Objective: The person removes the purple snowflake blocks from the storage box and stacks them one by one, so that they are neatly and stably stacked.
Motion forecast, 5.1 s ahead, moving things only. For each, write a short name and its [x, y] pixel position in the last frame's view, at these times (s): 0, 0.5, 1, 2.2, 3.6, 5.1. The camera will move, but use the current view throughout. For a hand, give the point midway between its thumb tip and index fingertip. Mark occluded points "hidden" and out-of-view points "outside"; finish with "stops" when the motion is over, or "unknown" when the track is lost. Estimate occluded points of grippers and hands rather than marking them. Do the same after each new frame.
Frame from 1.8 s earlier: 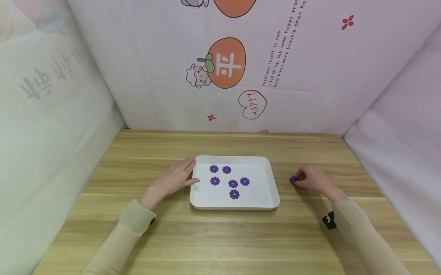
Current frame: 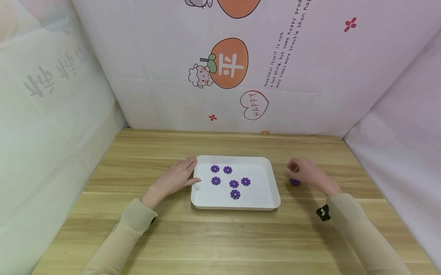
right hand: [292, 172] [283, 167] [273, 166] [256, 175] [251, 182] [253, 181]

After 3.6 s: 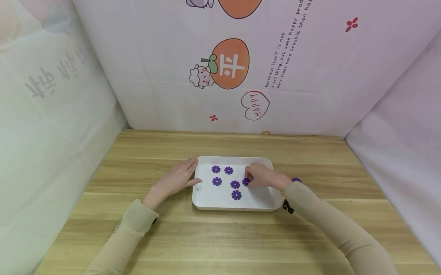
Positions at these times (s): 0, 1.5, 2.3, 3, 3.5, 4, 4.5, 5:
purple snowflake block: [247, 182] [248, 181] [261, 172] [275, 171] [282, 172] [289, 174] [294, 177] [295, 179]
right hand: [252, 183] [254, 182] [267, 174] [281, 173] [288, 175] [296, 176] [299, 178] [301, 181]

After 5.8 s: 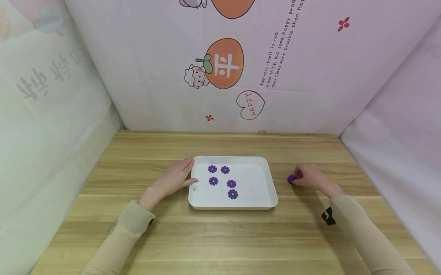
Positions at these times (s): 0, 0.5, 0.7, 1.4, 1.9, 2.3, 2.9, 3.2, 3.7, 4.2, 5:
right hand: [298, 180] [298, 180] [297, 180] [297, 178] [292, 173] [284, 169] [273, 167] [268, 168] [263, 170] [258, 172] [250, 171]

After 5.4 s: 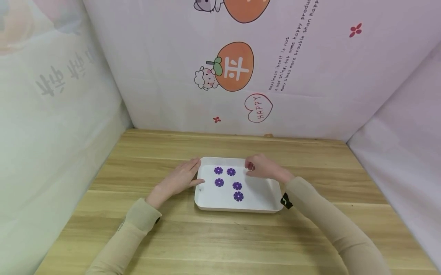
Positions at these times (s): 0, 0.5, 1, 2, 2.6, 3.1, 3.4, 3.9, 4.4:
purple snowflake block: [231, 172] [231, 172] [231, 172] [231, 172] [231, 174] [231, 174] [232, 175] [235, 174] [243, 168]
right hand: [251, 172] [244, 173] [240, 174] [235, 173] [237, 174] [238, 175] [239, 176] [242, 174] [250, 170]

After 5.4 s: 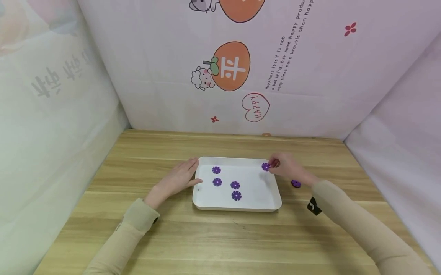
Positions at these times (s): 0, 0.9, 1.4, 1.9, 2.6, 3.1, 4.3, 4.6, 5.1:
purple snowflake block: [266, 167] [290, 174] [295, 179] stops
right hand: [273, 169] [297, 176] [303, 181] [305, 183] [304, 183] [302, 183] [285, 172] [275, 171] [262, 173]

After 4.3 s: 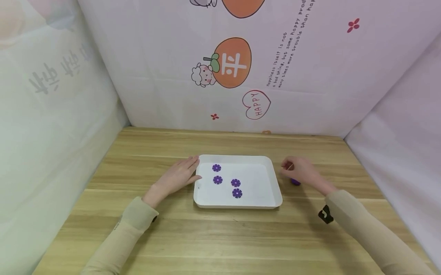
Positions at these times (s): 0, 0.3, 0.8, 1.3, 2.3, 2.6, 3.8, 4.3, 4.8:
purple snowflake block: [236, 183] [236, 183] [236, 183] [236, 183] [236, 183] [236, 183] [235, 182] [237, 180] [247, 175]
right hand: [285, 170] [276, 169] [263, 171] [253, 175] [243, 182] [241, 183] [239, 183] [242, 182] [253, 176]

